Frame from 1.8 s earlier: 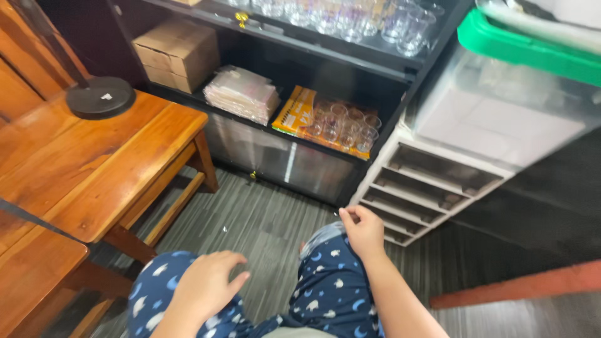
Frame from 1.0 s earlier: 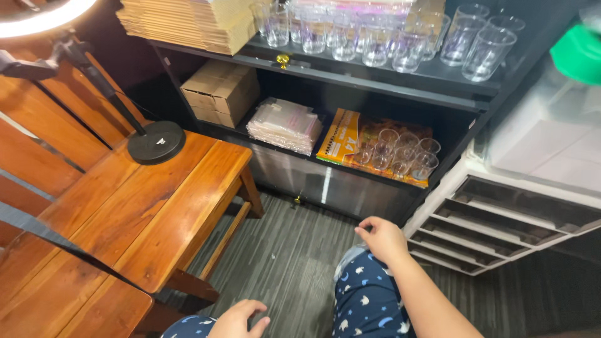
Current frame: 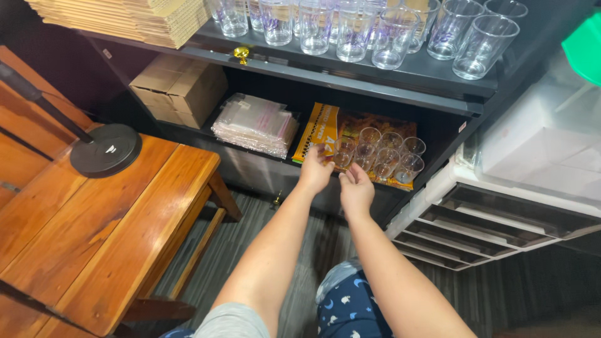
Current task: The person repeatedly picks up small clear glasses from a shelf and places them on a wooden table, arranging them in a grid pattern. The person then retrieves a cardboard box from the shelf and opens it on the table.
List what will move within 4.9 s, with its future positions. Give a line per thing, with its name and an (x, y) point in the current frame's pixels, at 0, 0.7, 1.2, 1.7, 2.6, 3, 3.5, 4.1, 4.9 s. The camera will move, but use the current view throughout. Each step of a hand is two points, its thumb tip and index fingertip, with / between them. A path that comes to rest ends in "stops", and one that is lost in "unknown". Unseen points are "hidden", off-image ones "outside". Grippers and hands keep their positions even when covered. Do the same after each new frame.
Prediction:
small clear shot glass: (344, 153) (341, 156) (331, 164) (268, 171) (146, 160) (143, 154) stops
left hand: (334, 162)/(324, 144) (340, 167)/(333, 148) (329, 175)/(319, 158) (268, 186)/(256, 174) (156, 175)/(133, 161) (157, 170)/(133, 156) (154, 165)/(134, 157) (149, 167)/(129, 155) (154, 167)/(131, 157)
right hand: (340, 174)/(355, 163) (337, 179)/(353, 162) (333, 180)/(344, 166) (277, 184)/(285, 168) (157, 170)/(162, 155) (156, 163)/(158, 149) (156, 162)/(155, 143) (162, 167)/(158, 143) (163, 169)/(168, 140)

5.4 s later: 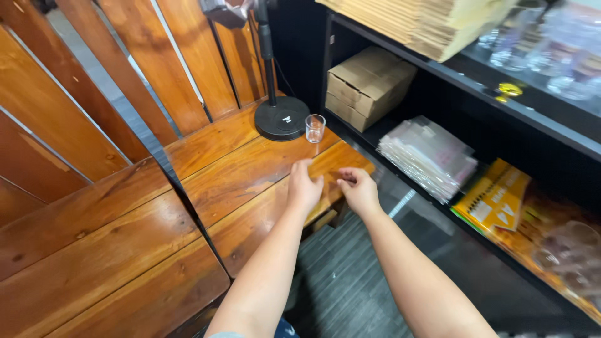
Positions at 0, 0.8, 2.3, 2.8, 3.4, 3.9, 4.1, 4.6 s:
small clear shot glass: (552, 252) (552, 252) (552, 252) (549, 258) (544, 256) (539, 260) (537, 260) (506, 239)
left hand: (321, 178)/(311, 161) (336, 249)/(334, 229) (514, 255)/(519, 245) (555, 273)/(547, 238) (547, 276)/(544, 242) (539, 278)/(538, 249) (534, 280)/(538, 251) (502, 267)/(499, 234)
right hand: (339, 178)/(342, 168) (422, 275)/(421, 266) (540, 278)/(559, 273) (535, 277)/(562, 273) (532, 275)/(562, 271) (529, 279)/(561, 274) (523, 274)/(554, 271) (499, 254)/(522, 245)

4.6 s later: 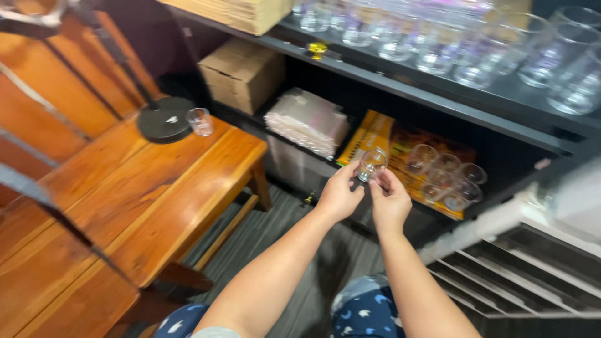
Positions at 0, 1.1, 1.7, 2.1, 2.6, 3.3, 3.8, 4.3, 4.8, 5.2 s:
small clear shot glass: (371, 166) (219, 131) (218, 130) stops
left hand: (364, 188)/(359, 163) (221, 150)/(208, 137) (221, 150)/(208, 135) (221, 150)/(208, 135) (220, 151)/(208, 134) (220, 153)/(207, 133) (218, 154)/(200, 133) stops
right hand: (370, 180)/(384, 168) (219, 143)/(230, 129) (221, 141)/(228, 126) (220, 142)/(227, 125) (220, 144)/(228, 125) (222, 147)/(229, 126) (221, 150)/(233, 126) (222, 149)/(233, 127) (224, 149)/(234, 126) (229, 151)/(236, 132)

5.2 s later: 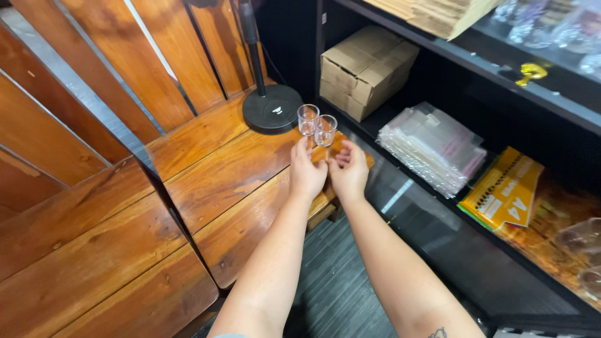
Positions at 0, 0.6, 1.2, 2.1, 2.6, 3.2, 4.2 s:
left hand: (323, 164)/(305, 138) (326, 194)/(334, 177) (371, 255)/(375, 235) (412, 292)/(415, 283) (415, 298)/(418, 286) (496, 278)/(506, 266) (594, 292)/(575, 252)
right hand: (332, 160)/(345, 141) (328, 198)/(326, 186) (371, 256)/(369, 245) (413, 291)/(411, 289) (417, 293)/(414, 290) (494, 270)/(498, 265) (561, 280)/(588, 283)

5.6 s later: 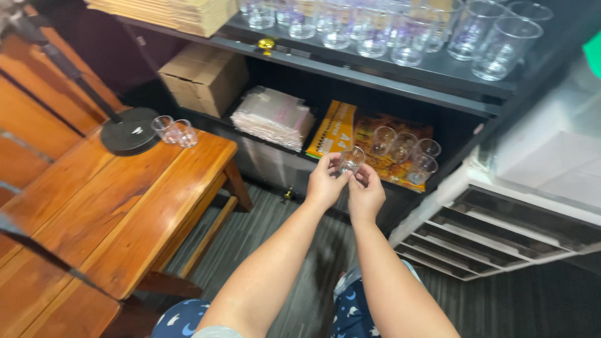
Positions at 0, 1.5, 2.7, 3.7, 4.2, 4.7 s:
small clear shot glass: (350, 161) (205, 144) stops
left hand: (350, 173)/(341, 156) (210, 154)/(196, 145) (215, 159)/(196, 144) (214, 160)/(194, 143) (212, 161)/(191, 144) (217, 162)/(198, 145)
right hand: (350, 174)/(363, 164) (211, 153)/(216, 140) (218, 160)/(215, 139) (222, 159)/(220, 137) (221, 162)/(225, 137) (220, 161)/(219, 139)

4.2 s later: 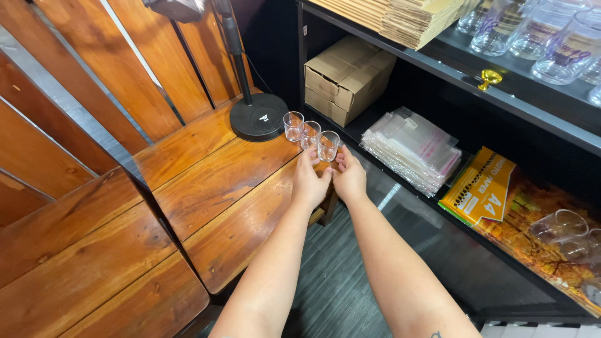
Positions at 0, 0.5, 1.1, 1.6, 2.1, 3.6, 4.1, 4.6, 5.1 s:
small clear shot glass: hidden hidden hidden outside outside outside outside outside (563, 276)
left hand: (329, 171)/(314, 146) (332, 172)/(319, 149) (331, 172)/(313, 146) (339, 197)/(324, 176) (436, 263)/(432, 251) (576, 279)/(569, 263) (578, 289)/(571, 262) (581, 291)/(583, 266) (541, 280)/(537, 252)
right hand: (331, 171)/(344, 146) (331, 171)/(339, 148) (332, 174)/(345, 150) (391, 208)/(396, 194) (475, 253)/(486, 244) (553, 284)/(599, 299) (561, 285)/(596, 296) (567, 282)/(600, 294) (529, 275)/(564, 276)

